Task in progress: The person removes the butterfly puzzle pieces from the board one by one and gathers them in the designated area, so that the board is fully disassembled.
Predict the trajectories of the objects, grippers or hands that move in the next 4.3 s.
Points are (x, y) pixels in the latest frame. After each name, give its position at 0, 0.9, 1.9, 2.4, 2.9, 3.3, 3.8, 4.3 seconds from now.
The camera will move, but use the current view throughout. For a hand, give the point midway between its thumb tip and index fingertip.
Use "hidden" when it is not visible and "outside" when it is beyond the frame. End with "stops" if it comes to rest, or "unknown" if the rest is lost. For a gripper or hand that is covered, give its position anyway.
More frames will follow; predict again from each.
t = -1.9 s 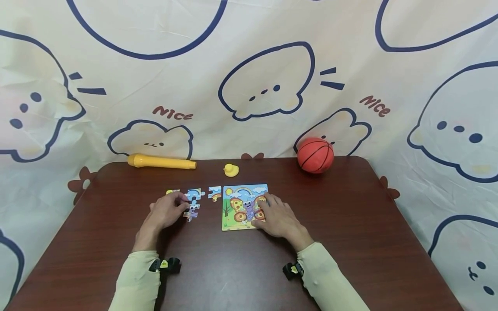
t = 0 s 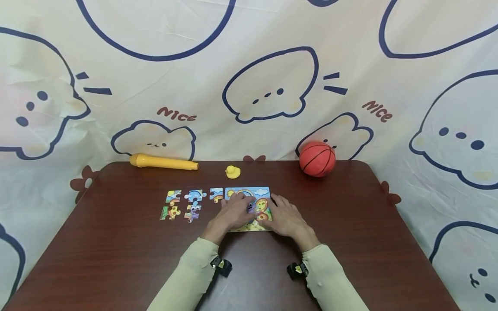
puzzle piece with yellow butterfly wing: (263, 206) (263, 206) (260, 205) (241, 205) (220, 204) (215, 207) (215, 210) hidden
left hand: (252, 207) (253, 208) (247, 202) (230, 202) (210, 201) (204, 203) (204, 203) (223, 211)

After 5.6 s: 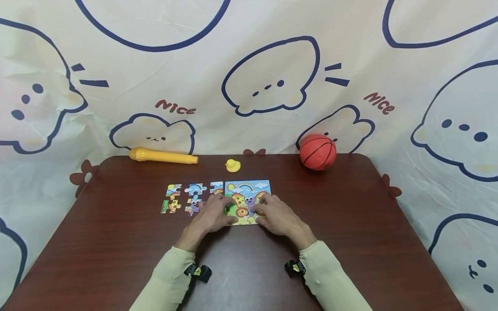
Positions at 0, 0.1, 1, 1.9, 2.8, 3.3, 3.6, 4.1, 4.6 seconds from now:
green corner puzzle piece: (233, 214) (232, 214) (233, 215) (205, 215) (170, 226) (163, 227) stops
left hand: (232, 211) (232, 211) (229, 206) (198, 207) (165, 218) (160, 218) (159, 217) (188, 212) (211, 212)

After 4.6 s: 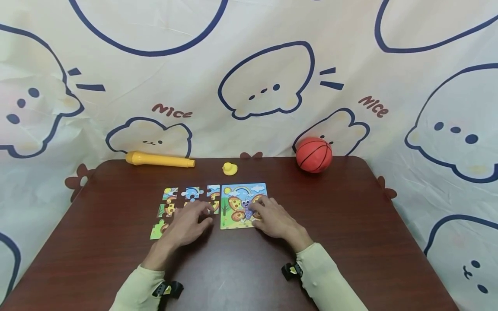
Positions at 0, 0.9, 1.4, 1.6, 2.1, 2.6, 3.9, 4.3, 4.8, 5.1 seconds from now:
puzzle piece with purple butterfly tail: (244, 220) (244, 220) (244, 220) (244, 220) (246, 219) (246, 218) (213, 219) (198, 223) (188, 228) (187, 229)
left hand: (207, 215) (232, 216) (237, 218) (237, 218) (237, 218) (238, 218) (205, 217) (188, 220) (179, 224) (178, 225)
right hand: (245, 215) (253, 212) (256, 216) stops

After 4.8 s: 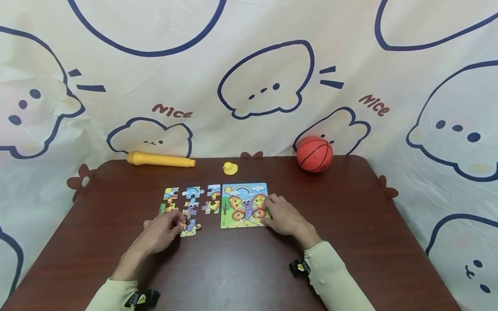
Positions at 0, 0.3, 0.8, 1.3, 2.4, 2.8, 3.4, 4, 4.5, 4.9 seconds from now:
corner puzzle piece with orange wing: (260, 217) (260, 217) (260, 217) (260, 217) (260, 217) (260, 216) (260, 215) (244, 217) (224, 218) (213, 224)
left hand: (179, 224) (178, 224) (207, 221) (235, 219) (250, 217) (250, 216) (250, 210) (238, 209) (216, 212) (207, 216)

